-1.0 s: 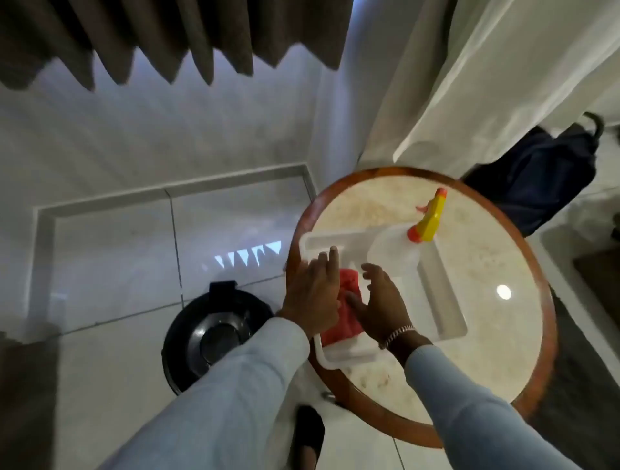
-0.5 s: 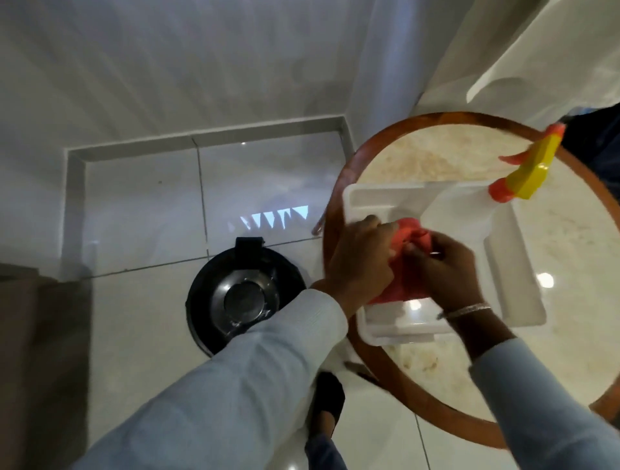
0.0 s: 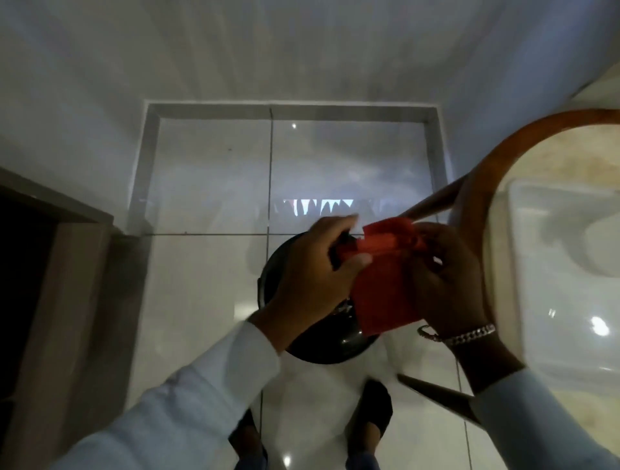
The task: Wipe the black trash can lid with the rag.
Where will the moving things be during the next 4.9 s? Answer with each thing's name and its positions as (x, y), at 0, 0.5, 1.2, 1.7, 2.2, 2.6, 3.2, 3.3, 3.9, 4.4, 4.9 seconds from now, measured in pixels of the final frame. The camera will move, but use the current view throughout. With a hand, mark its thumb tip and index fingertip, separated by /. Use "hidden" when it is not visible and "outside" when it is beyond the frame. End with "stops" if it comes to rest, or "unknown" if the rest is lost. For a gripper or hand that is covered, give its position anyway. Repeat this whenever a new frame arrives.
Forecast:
red rag: (387, 275) (342, 286) (319, 283) (317, 282) (308, 286) (297, 292) (339, 295) (334, 279) (313, 302) (329, 300) (339, 317)
left hand: (374, 256)/(355, 211) (293, 327)/(299, 249) (291, 322)/(300, 253) (292, 323)/(300, 252) (291, 324)/(300, 253) (293, 321)/(302, 254) (292, 325)/(301, 253) (294, 324)/(301, 254) (293, 324)/(302, 255) (293, 324)/(303, 253) (336, 323)/(332, 306)
right hand: (411, 250)/(407, 233) (351, 269)/(362, 254) (308, 304)/(319, 269) (310, 287)/(318, 266) (290, 301)/(296, 279) (283, 308)/(286, 289) (331, 304)/(334, 287) (322, 283)/(327, 269) (307, 321)/(307, 301) (318, 318)/(318, 295) (346, 314)/(351, 307)

